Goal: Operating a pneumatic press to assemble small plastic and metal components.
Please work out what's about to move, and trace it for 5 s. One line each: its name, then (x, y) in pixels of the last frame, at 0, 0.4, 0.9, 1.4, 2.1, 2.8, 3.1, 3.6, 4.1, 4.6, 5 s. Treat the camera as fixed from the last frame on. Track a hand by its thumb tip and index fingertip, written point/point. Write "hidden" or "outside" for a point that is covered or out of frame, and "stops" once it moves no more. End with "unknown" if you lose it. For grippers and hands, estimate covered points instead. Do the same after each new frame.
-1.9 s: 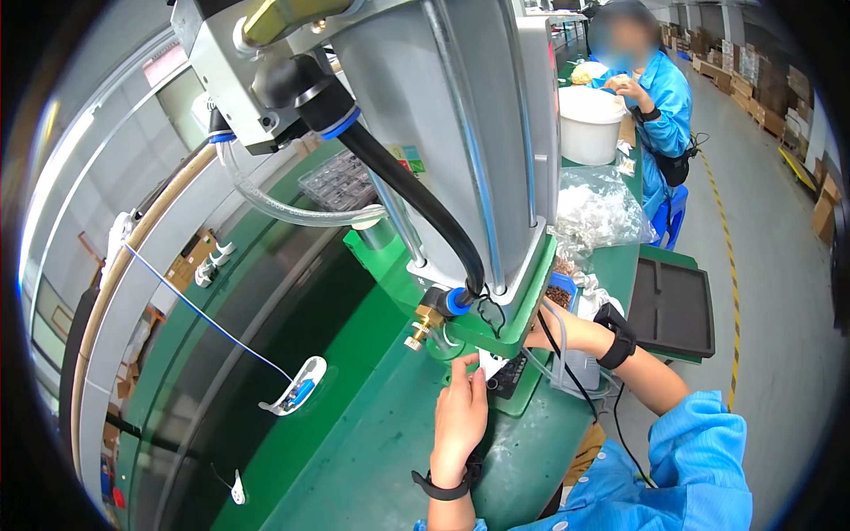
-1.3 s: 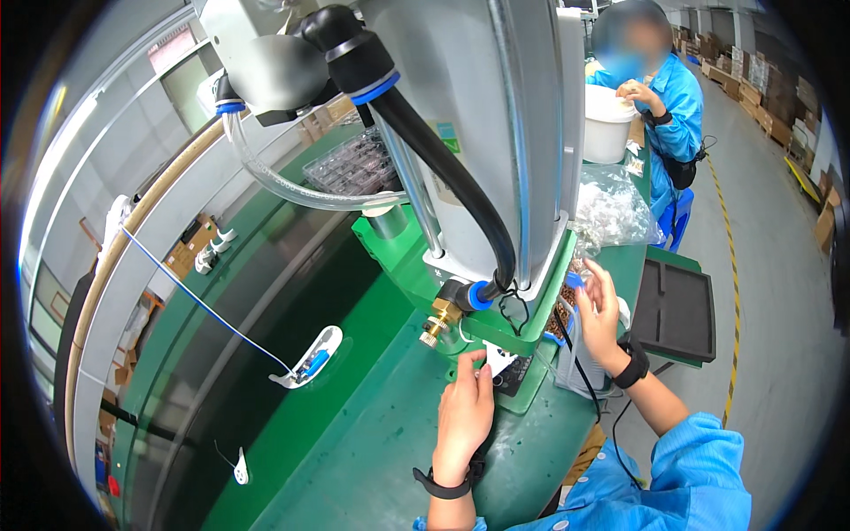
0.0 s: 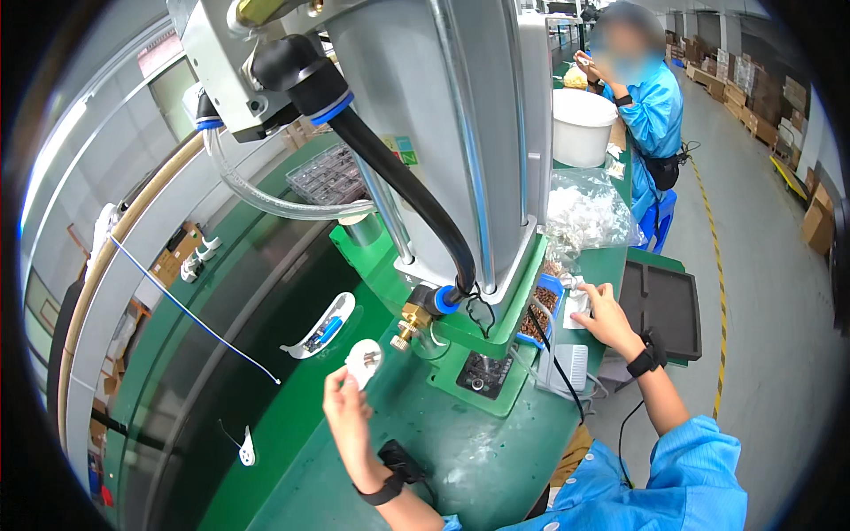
white plastic part with wire: (364, 361) (327, 378) (335, 369) (365, 341) stops
white plastic part with wire: (247, 450) (247, 450) (247, 450) (247, 450) (247, 450) (295, 409) (462, 380) (480, 364) (485, 367) (486, 368) (477, 367)
crumpled white cloth: (575, 305) (574, 292) (602, 276) (582, 290) (594, 274) (591, 285) stops
left hand: (349, 374)/(354, 369) (314, 396)/(318, 395) (320, 391)/(323, 389) (320, 405)/(291, 405) (277, 397)/(265, 404) (302, 393)/(299, 384) (434, 359)/(436, 351) (456, 352)/(465, 353) (460, 345)/(470, 346) stops
right hand: (579, 315)/(587, 285) (573, 296)/(584, 303) (611, 273)/(608, 282) (594, 291)/(588, 273) (580, 298)/(586, 289) (537, 319)/(539, 306) (525, 318)/(526, 315) (528, 316)/(532, 312) (548, 315)/(547, 306) (520, 327)/(517, 316) (495, 351)/(486, 323)

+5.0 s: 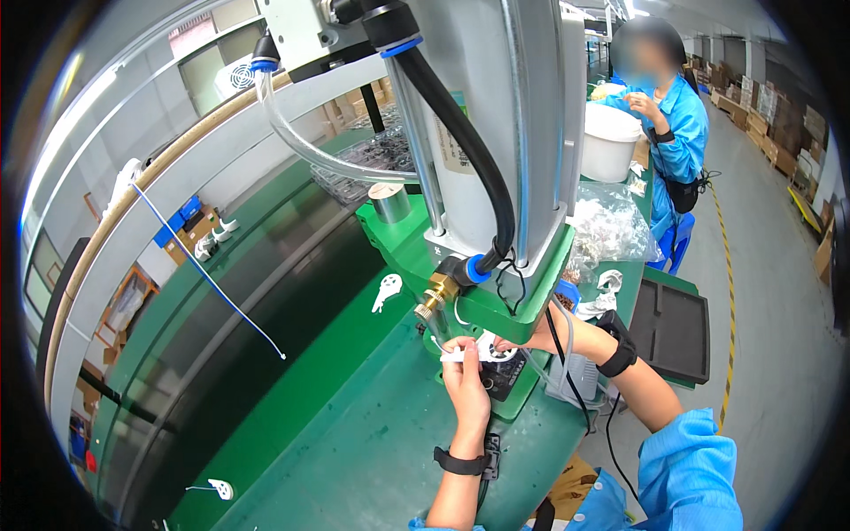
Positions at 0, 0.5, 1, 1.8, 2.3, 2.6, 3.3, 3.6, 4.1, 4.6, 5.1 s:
white plastic part with wire: (489, 349) (480, 346) (467, 332) (471, 343) (470, 343) (472, 343) (472, 349) (476, 350) (465, 340) (328, 325) (328, 325)
white plastic part with wire: (222, 489) (222, 489) (222, 489) (222, 489) (222, 489) (222, 489) (222, 489) (222, 489) (222, 489) (222, 489) (312, 365)
left hand: (470, 342)/(474, 343) (465, 347)/(472, 348) (454, 349)/(462, 355) (461, 356)/(461, 358) (462, 354)/(463, 353) (459, 352)/(463, 356) (453, 352)/(459, 361) (458, 352)/(463, 359) (444, 341)/(454, 348) (341, 357)/(313, 337) (327, 371)/(308, 373)
right hand: (504, 348)/(498, 320) (543, 317)/(544, 314) (565, 347)/(565, 343) (541, 326)/(542, 317) (517, 349)/(506, 331) (536, 341)/(529, 316) (544, 311)/(541, 296) (533, 319)/(528, 311) (531, 313)/(533, 307) (561, 324)/(563, 315) (576, 329)/(575, 321)

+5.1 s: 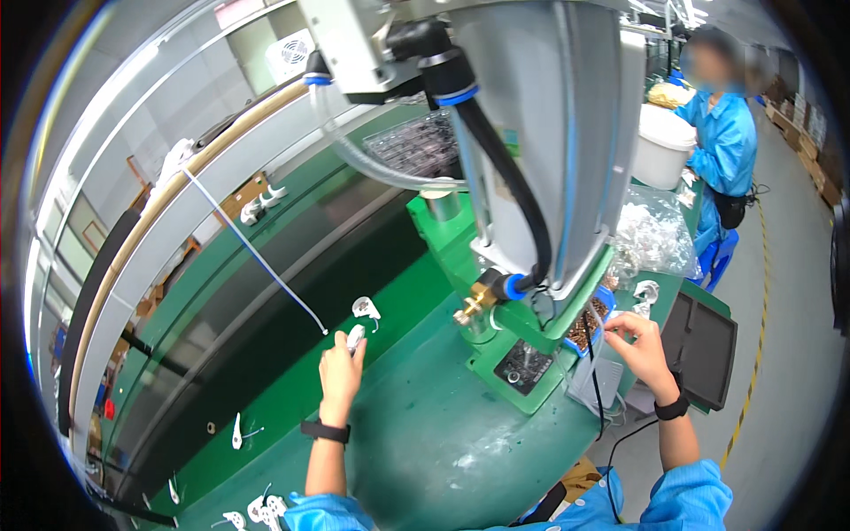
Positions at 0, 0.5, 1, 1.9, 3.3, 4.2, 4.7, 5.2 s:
white plastic part with wire: (355, 339) (437, 347) (534, 350) (516, 351) (516, 351) (523, 349) (401, 308) (412, 275)
white plastic part with wire: (238, 433) (238, 433) (238, 433) (238, 433) (238, 433) (238, 433) (238, 433) (326, 335)
left hand: (366, 343)/(348, 343) (534, 358)/(516, 343) (533, 361)/(513, 343) (525, 368)/(502, 357) (530, 365)/(506, 356) (515, 357)/(510, 357) (394, 323)/(392, 314) (339, 347)/(336, 334)
right hand: (607, 336)/(608, 328) (618, 352)/(618, 345) (617, 355)/(617, 348) (603, 341)/(602, 332) (600, 330)/(602, 305) (563, 327)/(562, 317) (564, 318)/(563, 315) (585, 328)/(588, 318)

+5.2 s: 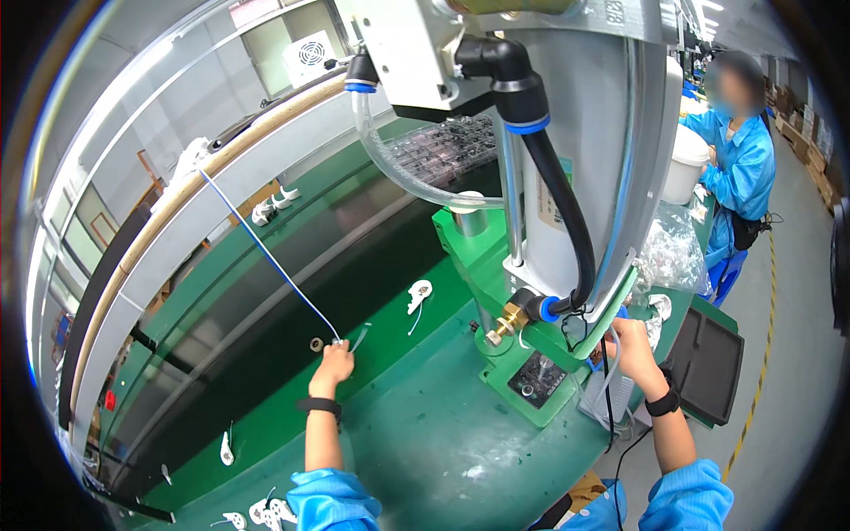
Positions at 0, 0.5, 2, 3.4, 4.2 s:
white plastic part with wire: (339, 344) (347, 377) (538, 379) (534, 368) (534, 367)
left hand: (349, 354)/(346, 341) (343, 370)/(334, 372) (523, 355)/(520, 357) (516, 373)/(518, 366) (518, 371)/(517, 372)
right hand: (597, 343)/(600, 333) (610, 355)/(608, 345) (606, 376)/(604, 369) (572, 354)/(570, 343) (596, 344)/(596, 321)

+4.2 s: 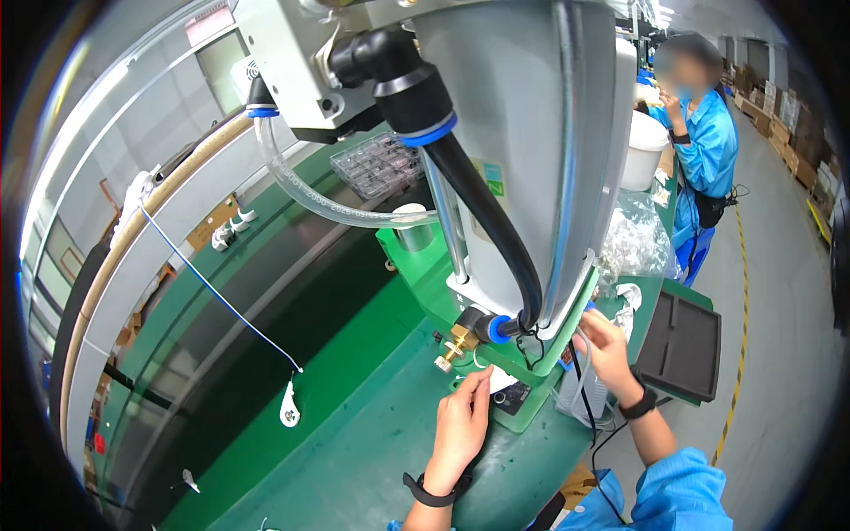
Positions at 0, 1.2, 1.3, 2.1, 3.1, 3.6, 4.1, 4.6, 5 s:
white plastic part with wire: (501, 380) (478, 363) (477, 363) (344, 351) stops
white plastic part with wire: (290, 408) (290, 408) (290, 408) (334, 380) hidden hidden (500, 385) (505, 378) (504, 377)
left hand: (486, 381)/(486, 381) (466, 373)/(473, 369) (457, 370)/(467, 364) (335, 381)/(326, 369) (489, 376)/(483, 384) (489, 383)/(482, 393) (484, 384)/(482, 381) (490, 375)/(489, 367) (488, 377)/(486, 372)
right hand: (566, 343)/(564, 319) (545, 336)/(545, 328) (549, 335)/(549, 328) (611, 363)/(611, 360) (608, 381)/(609, 377) (571, 367)/(572, 366) (581, 357)/(579, 350) (535, 365)/(532, 356) (533, 372)/(526, 348)

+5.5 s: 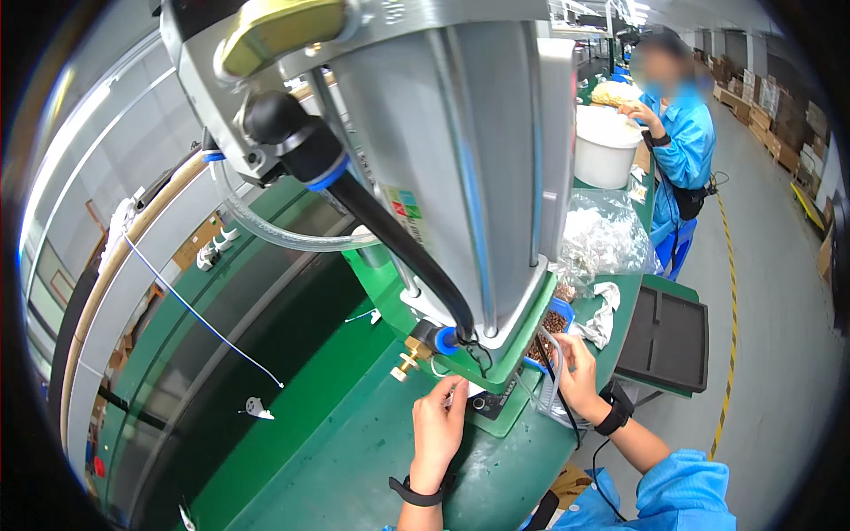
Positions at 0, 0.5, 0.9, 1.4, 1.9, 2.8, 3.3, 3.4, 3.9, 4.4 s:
white plastic part with wire: (474, 389) (482, 387) (447, 371) (330, 353) (330, 353) (330, 353) hidden hidden hidden hidden
white plastic part with wire: (258, 409) (258, 409) (258, 409) (274, 379) (281, 370) (485, 390) (477, 394) stops
left hand: (464, 385)/(462, 382) (467, 388)/(466, 384) (432, 371)/(443, 372) (309, 363)/(289, 358) (293, 374)/(283, 371) (468, 380)/(467, 369) (459, 385)/(447, 375) (465, 389)/(457, 380) (465, 387)/(465, 385) (465, 388)/(464, 386)
right hand: (556, 353)/(554, 336) (523, 330)/(518, 324) (534, 325)/(537, 323) (565, 344)/(563, 341) (580, 355)/(580, 352) (581, 369)/(580, 367) (552, 374)/(552, 371) (557, 369)/(555, 363) (546, 361)/(541, 351) (495, 377)/(503, 356)

